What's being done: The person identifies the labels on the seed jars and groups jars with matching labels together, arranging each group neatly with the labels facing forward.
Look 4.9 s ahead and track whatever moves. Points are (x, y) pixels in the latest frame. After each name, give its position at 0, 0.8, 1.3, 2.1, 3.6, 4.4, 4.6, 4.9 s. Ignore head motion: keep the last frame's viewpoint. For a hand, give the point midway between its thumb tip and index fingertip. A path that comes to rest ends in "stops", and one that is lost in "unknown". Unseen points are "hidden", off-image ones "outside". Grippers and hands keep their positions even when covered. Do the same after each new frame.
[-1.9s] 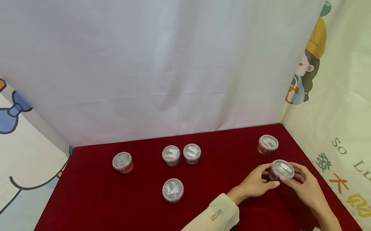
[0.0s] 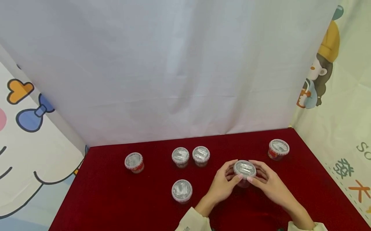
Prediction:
seed jar with purple label: (245, 172) (236, 174) (233, 174) (229, 175) (223, 175) (220, 176) stops
left hand: (235, 164) (227, 164) (225, 164) (221, 166) (214, 164) (211, 165) stops
right hand: (242, 165) (234, 164) (231, 164) (227, 164) (221, 163) (218, 164) stops

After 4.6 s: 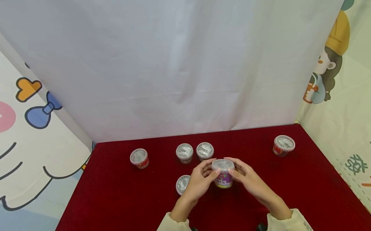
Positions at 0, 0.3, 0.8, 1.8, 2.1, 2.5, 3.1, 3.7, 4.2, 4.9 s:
seed jar with purple label: (223, 173) (222, 172) (220, 173) (210, 177) (209, 178) (208, 179) (208, 182) stops
left hand: (215, 161) (213, 161) (211, 162) (204, 168) (203, 170) (203, 173) (204, 177) (212, 174) (229, 165) (244, 162)
right hand: (221, 160) (220, 160) (218, 160) (208, 166) (207, 167) (206, 171) (206, 175) (212, 174) (231, 165) (255, 155)

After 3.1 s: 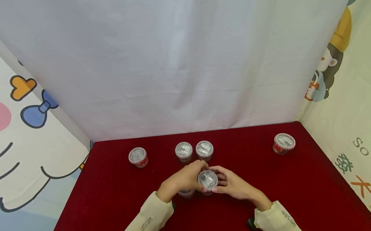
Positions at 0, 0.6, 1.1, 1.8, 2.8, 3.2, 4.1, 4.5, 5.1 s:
left hand: (204, 177) (212, 173) (229, 164) (244, 161) (254, 154) (259, 151) (270, 144) (270, 143) (273, 144)
right hand: (206, 174) (212, 173) (231, 164) (255, 153) (280, 146) (283, 146) (281, 143) stops

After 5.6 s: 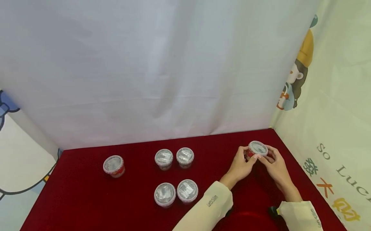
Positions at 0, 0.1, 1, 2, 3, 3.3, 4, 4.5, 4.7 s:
seed jar with red label: (257, 151) (256, 151) (240, 162) (228, 167) (220, 169) (218, 168) (210, 167) (199, 167) (192, 167)
left hand: (247, 150) (245, 150) (232, 153) (221, 157) (213, 159) (211, 158) (203, 157) (191, 157) (184, 157)
right hand: (254, 148) (253, 148) (239, 154) (227, 156) (218, 157) (216, 157) (208, 155) (197, 155) (191, 154)

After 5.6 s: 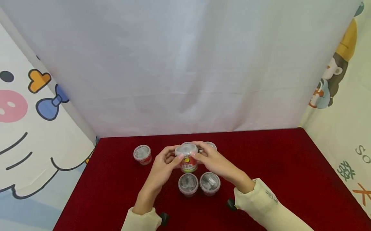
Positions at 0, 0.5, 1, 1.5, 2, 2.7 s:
seed jar with red label: (187, 157) (173, 152) (163, 149) stops
left hand: (180, 149) (167, 145) (157, 143) (154, 145) (155, 147) (155, 150)
right hand: (187, 146) (172, 143) (162, 140) (160, 142) (160, 145) (160, 147)

